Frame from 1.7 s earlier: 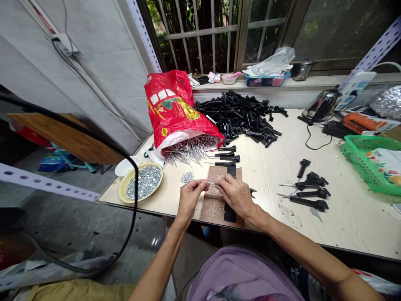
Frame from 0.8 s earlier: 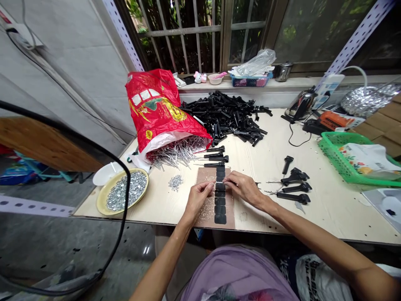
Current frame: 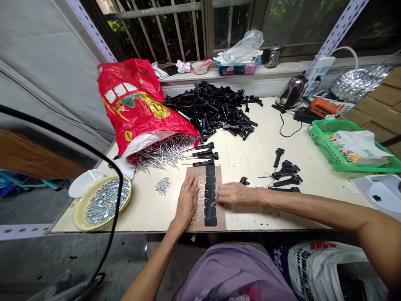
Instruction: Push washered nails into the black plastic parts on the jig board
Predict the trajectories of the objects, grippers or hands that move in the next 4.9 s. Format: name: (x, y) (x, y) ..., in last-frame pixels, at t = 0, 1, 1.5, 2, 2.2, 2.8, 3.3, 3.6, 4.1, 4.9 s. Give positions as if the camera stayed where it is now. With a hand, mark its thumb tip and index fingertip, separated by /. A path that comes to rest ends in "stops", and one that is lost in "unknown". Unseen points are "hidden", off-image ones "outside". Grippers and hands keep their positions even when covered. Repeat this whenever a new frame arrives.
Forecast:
black plastic part with nail: (203, 163) (203, 164) (200, 165) (190, 194) (192, 194) (204, 197) (205, 198) (205, 198) (212, 197) (240, 175)
left hand: (198, 189)/(199, 178) (172, 191)/(174, 185) (163, 199)/(166, 199) (163, 192)/(165, 193) (164, 192)/(165, 193) (171, 193)/(173, 189) (177, 192)/(178, 189) (177, 192)/(179, 188) (185, 191)/(186, 189) (195, 188)/(194, 180)

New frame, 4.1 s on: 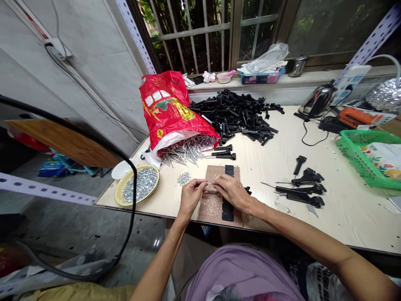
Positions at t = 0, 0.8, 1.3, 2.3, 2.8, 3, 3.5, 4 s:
black plastic part with nail: (234, 187) (263, 170) (265, 178) hidden hidden (283, 183) stops
black plastic part with nail: (226, 156) (226, 156) (226, 156) (225, 157) (228, 156) (229, 161) (221, 177) (228, 180)
left hand: (207, 182)/(207, 181) (214, 182)/(213, 175) (213, 182)/(212, 175) (183, 186)/(185, 183) (190, 178)/(192, 180) (189, 177)/(190, 179) (194, 171)/(195, 172) (199, 174)/(198, 173)
right hand: (214, 186)/(212, 186) (239, 184)/(236, 187) (238, 185)/(234, 188) (213, 156)/(216, 158) (217, 154)/(214, 153) (217, 159)/(212, 157) (206, 176)/(197, 171) (211, 178)/(204, 175)

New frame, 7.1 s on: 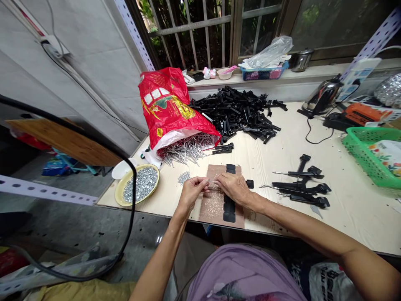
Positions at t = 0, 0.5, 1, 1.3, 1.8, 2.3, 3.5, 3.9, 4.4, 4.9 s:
black plastic part with nail: (237, 183) (241, 184) (264, 172) (260, 181) (264, 180) (259, 189) (251, 198) (250, 198) (251, 196) (247, 197)
left hand: (210, 181)/(209, 181) (217, 181)/(216, 182) (220, 178)/(219, 173) (218, 179)/(219, 176) (211, 184)/(213, 182) (214, 210)/(217, 209) (220, 193)/(218, 192) stops
right hand: (218, 182)/(219, 183) (222, 183)/(219, 183) (241, 171)/(240, 172) (236, 186)/(236, 189) (250, 176)/(244, 174) (244, 188)/(238, 186) (231, 194)/(229, 195) (230, 195)/(227, 195) (230, 194)/(228, 195) (228, 195)/(225, 196)

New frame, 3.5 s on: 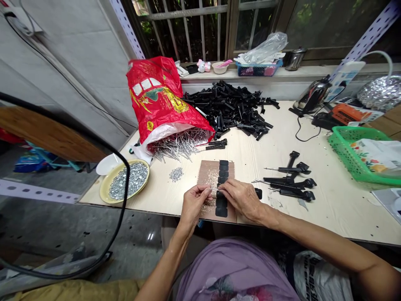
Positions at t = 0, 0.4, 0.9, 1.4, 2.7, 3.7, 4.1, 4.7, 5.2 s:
black plastic part with nail: (243, 192) (242, 193) (242, 191) (238, 193) hidden (282, 168) (290, 176) (302, 190) (302, 190)
black plastic part with nail: (216, 147) (216, 147) (216, 147) (216, 147) (216, 147) (216, 147) (214, 148) (222, 158) (213, 180)
left hand: (212, 189)/(210, 188) (212, 188)/(209, 186) (212, 188)/(209, 187) (211, 188)/(209, 187) (208, 184)/(204, 177) (205, 185)/(202, 178) (176, 186)/(177, 181) (172, 182)/(175, 182) (183, 176)/(184, 177)

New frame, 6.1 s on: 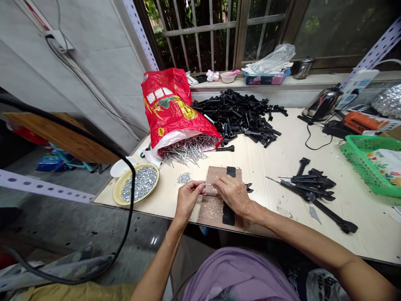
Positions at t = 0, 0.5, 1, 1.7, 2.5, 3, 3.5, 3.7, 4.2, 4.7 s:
black plastic part with nail: (236, 187) (235, 189) (242, 191) (260, 195) (269, 188) hidden hidden hidden (297, 193) (297, 193)
black plastic part with nail: (226, 149) (226, 149) (226, 149) (226, 149) (226, 149) (226, 149) (234, 156) (237, 154) (230, 174) (237, 181)
left hand: (205, 185)/(205, 182) (208, 185)/(207, 184) (215, 188)/(215, 185) (217, 183)/(215, 177) (215, 183)/(214, 178) (197, 186)/(198, 180) (190, 180)/(193, 180) (191, 178)/(192, 180) (203, 171)/(201, 172) (208, 176)/(207, 174)
right hand: (216, 185)/(215, 187) (216, 187)/(216, 188) (225, 187)/(222, 187) (242, 190)/(239, 193) (251, 188)/(250, 191) (217, 151)/(218, 152) (221, 153)/(221, 155) (224, 151)/(223, 153) (214, 174)/(207, 171) (218, 179)/(216, 179)

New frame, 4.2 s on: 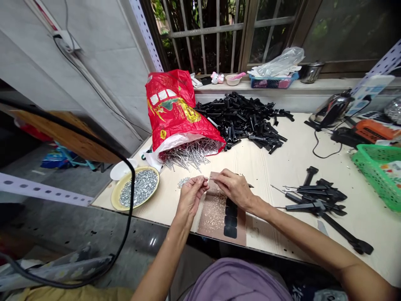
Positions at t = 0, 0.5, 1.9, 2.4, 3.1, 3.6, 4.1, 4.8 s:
black plastic part with nail: (234, 183) (241, 191) (263, 189) (263, 212) (260, 204) (269, 203) (278, 202) (278, 202)
black plastic part: hidden hidden hidden hidden hidden hidden (272, 146) (226, 154)
left hand: (205, 179)/(204, 179) (210, 185)/(209, 182) (222, 192)/(218, 182) (218, 191)/(218, 184) (219, 191)/(217, 184) (218, 189)/(216, 183) (225, 182)/(224, 175) (234, 155)/(235, 159)
right hand: (218, 182)/(210, 178) (221, 188)/(218, 187) (245, 188)/(244, 190) (244, 208)/(241, 212) (242, 206)/(240, 211) (280, 165)/(279, 168) (272, 147)/(269, 149) (255, 144)/(257, 138)

